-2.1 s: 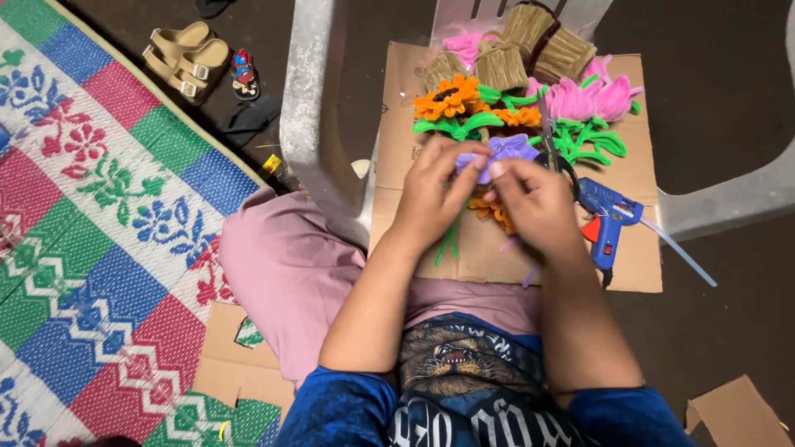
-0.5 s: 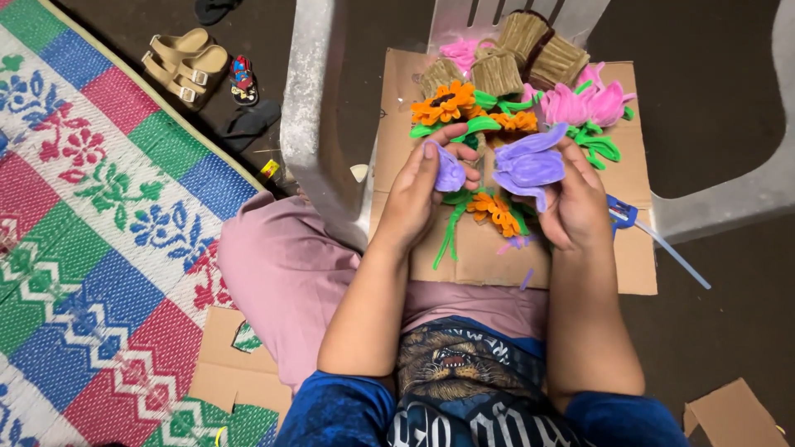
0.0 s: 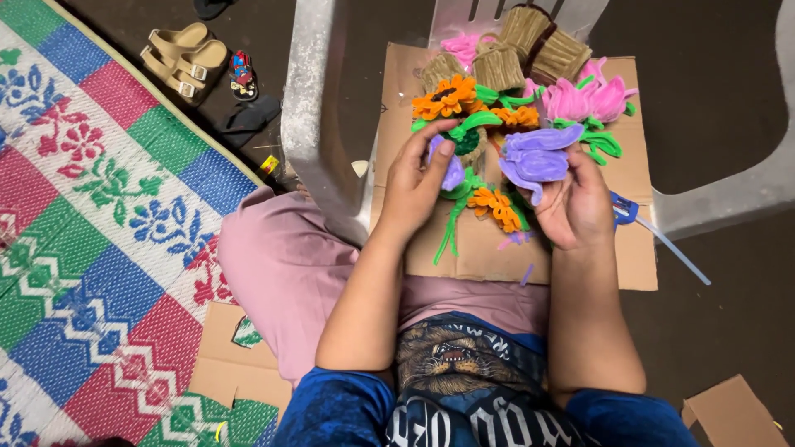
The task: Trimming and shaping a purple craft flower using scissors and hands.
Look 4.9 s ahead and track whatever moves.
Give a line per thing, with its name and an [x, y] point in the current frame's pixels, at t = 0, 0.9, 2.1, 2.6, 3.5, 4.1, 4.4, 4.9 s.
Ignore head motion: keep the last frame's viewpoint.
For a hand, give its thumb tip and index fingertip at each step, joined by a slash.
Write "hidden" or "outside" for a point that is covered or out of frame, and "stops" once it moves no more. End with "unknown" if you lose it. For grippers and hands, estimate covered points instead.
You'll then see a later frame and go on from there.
purple pipe-cleaner petal: [447, 165] [475, 142] [461, 139] stops
bunch of purple petals: [537, 159] [529, 166] [525, 181] [521, 182] [510, 181] [511, 182] [514, 176] [495, 159]
purple pipe-cleaner petal: hidden hidden hidden hidden hidden hidden [558, 156] [539, 179]
left hand: [451, 145]/[453, 119] [473, 144]/[469, 131] [502, 179]/[494, 136] [503, 183]/[502, 165] [509, 187]/[503, 167] [507, 181]/[507, 172] [496, 175]/[497, 168] [484, 155]/[481, 146]
right hand: [573, 149]/[558, 126] [555, 169]/[555, 132] [560, 155]/[538, 150] [581, 161]/[535, 149] [521, 170]/[521, 172] [522, 171]/[517, 183] [555, 153]/[546, 163] [515, 189]/[534, 171]

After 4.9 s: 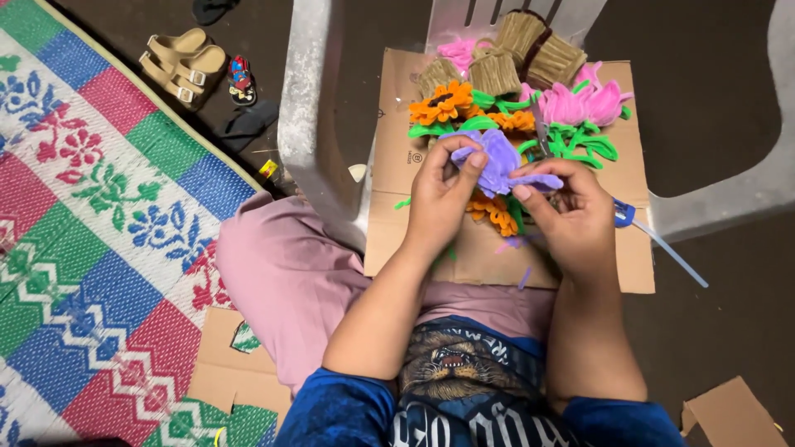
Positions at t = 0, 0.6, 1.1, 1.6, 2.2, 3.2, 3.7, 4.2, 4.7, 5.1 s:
bunch of purple petals: [492, 161] [478, 180] [432, 150] [476, 184] [498, 176] [488, 157] stops
purple pipe-cleaner petal: [535, 181] [532, 182] [571, 197] [530, 166] [557, 148] [532, 164] [472, 146] [450, 154] [459, 157] [463, 157]
left hand: [481, 157]/[478, 149] [502, 182]/[498, 139] [429, 129]/[426, 119] [499, 186]/[500, 168] [532, 188]/[511, 150] [501, 151]/[515, 154] [459, 141]/[455, 138] [433, 144]/[438, 147] [441, 151]/[435, 136] [451, 158]/[447, 142]
right hand: [512, 191]/[531, 174] [517, 193]/[527, 177] [558, 193]/[581, 192] [539, 160]/[534, 149] [565, 152]/[558, 148] [550, 169]/[547, 162] [479, 147]/[483, 132] [464, 153]/[462, 148] [457, 182]/[473, 146] [481, 168]/[474, 159]

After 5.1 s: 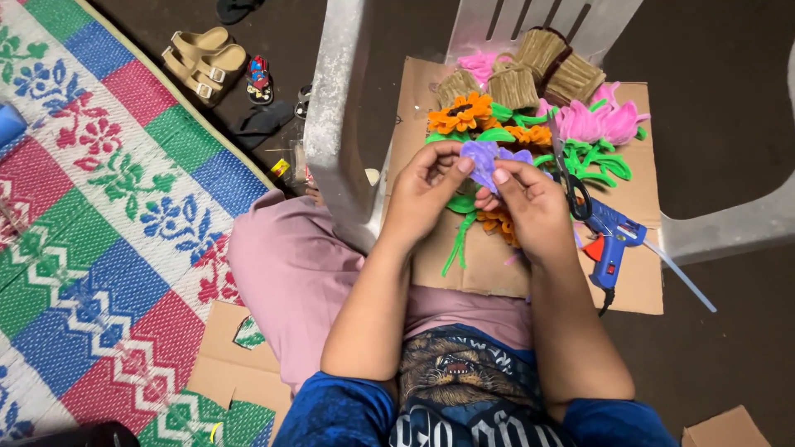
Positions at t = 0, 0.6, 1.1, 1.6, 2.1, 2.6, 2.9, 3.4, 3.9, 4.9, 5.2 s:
purple pipe-cleaner petal: [481, 163] [476, 156] [482, 157] [488, 158] [479, 145] [486, 149] [488, 152] [492, 153] [498, 154] [512, 169] [515, 169]
left hand: [470, 163]/[466, 147] [474, 159]/[466, 150] [480, 155]/[476, 146] [484, 158]/[481, 147] [472, 140]/[468, 131] [478, 156]/[474, 141] [476, 153]/[472, 143] [481, 155]/[478, 140] [486, 167]/[481, 142] [491, 165]/[491, 155] [502, 176]/[492, 182]
right hand: [498, 175]/[491, 165] [486, 172]/[485, 166] [490, 172]/[488, 167] [494, 166]/[495, 155] [482, 155]/[475, 147] [492, 157]/[488, 148] [506, 160]/[496, 151] [506, 167]/[502, 158] [501, 178]/[499, 172] [524, 163]/[512, 194] [548, 159]/[519, 205]

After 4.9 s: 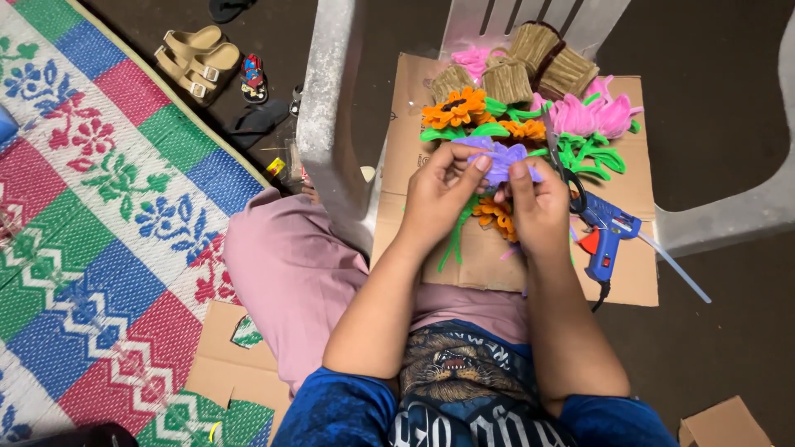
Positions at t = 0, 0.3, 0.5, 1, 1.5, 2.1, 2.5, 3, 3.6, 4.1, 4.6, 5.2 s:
left hand: [484, 162]/[485, 152] [495, 172]/[486, 178] [495, 175]/[481, 189] [495, 171]/[478, 195] [495, 168]/[479, 187] [502, 174]/[493, 154] [487, 164]/[491, 148] [498, 167]/[493, 150] [496, 168]/[497, 146] [495, 173]/[498, 153] stops
right hand: [517, 159]/[506, 191] [541, 155]/[513, 201] [539, 154]/[514, 201] [509, 157]/[505, 183] [519, 167]/[513, 187] [518, 161]/[511, 170] [519, 181]/[506, 163] [501, 193]/[503, 185] [513, 170]/[522, 160] [529, 154]/[532, 148] [540, 150]/[538, 148] [516, 165]/[506, 163]

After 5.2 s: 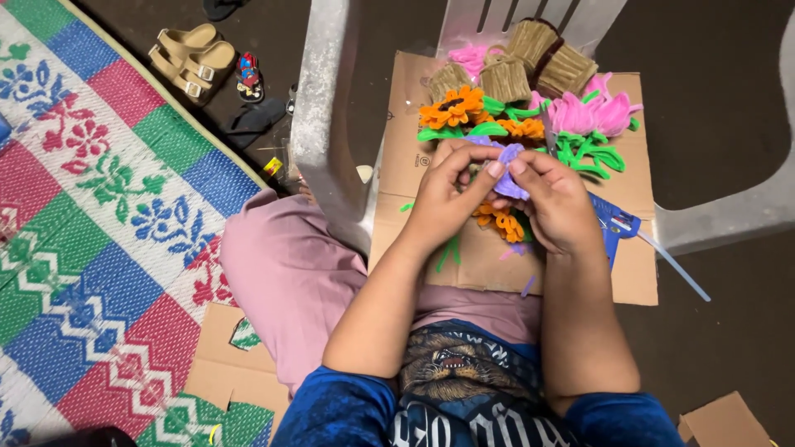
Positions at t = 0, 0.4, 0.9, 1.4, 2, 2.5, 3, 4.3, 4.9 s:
purple pipe-cleaner petal: [509, 174] [506, 182] [503, 191] [503, 191] [500, 169] [490, 166] [486, 166] [476, 157] [476, 158]
black-handled scissors: [549, 135] [549, 135] [549, 135] [549, 135] [549, 135] [549, 135] [561, 157] [509, 183] [511, 182]
left hand: [498, 169]/[498, 154] [493, 164]/[508, 151] [493, 170]/[505, 163] [490, 166]/[502, 164] [499, 170]/[496, 149] [490, 164]/[490, 152] [487, 163]/[486, 149] [476, 158]/[479, 143] [479, 161]/[481, 146]
right hand: [516, 165]/[507, 163] [512, 171]/[500, 180] [507, 179]/[497, 187] [508, 180]/[498, 184] [512, 159]/[516, 149] [597, 141]/[574, 156] [555, 182]/[574, 160] [486, 239]/[504, 193] [482, 232]/[501, 191]

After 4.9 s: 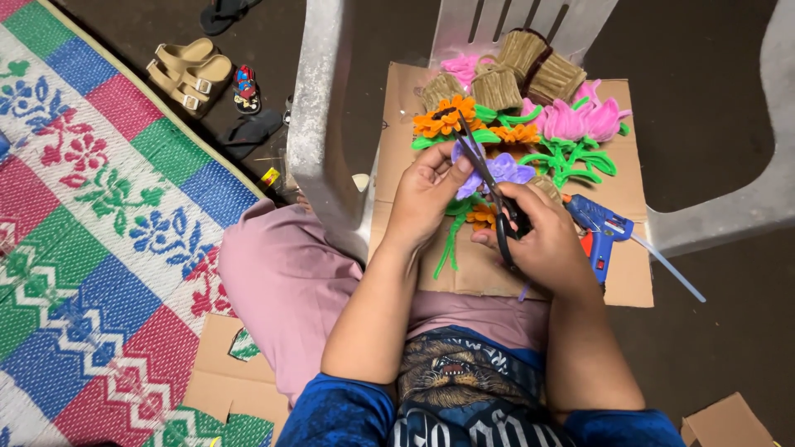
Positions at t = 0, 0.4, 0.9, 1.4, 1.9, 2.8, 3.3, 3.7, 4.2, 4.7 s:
purple pipe-cleaner petal: [466, 159] [467, 161] [468, 161] [470, 163] [470, 166] [472, 173] stops
left hand: [469, 162]/[470, 147] [472, 163]/[472, 151] [474, 163]/[475, 152] [478, 164]/[479, 152] [477, 164]/[479, 154] [475, 168]/[477, 158] [475, 167]/[476, 160] [476, 169]/[478, 162] [478, 172]/[480, 164] [481, 174]/[483, 164]

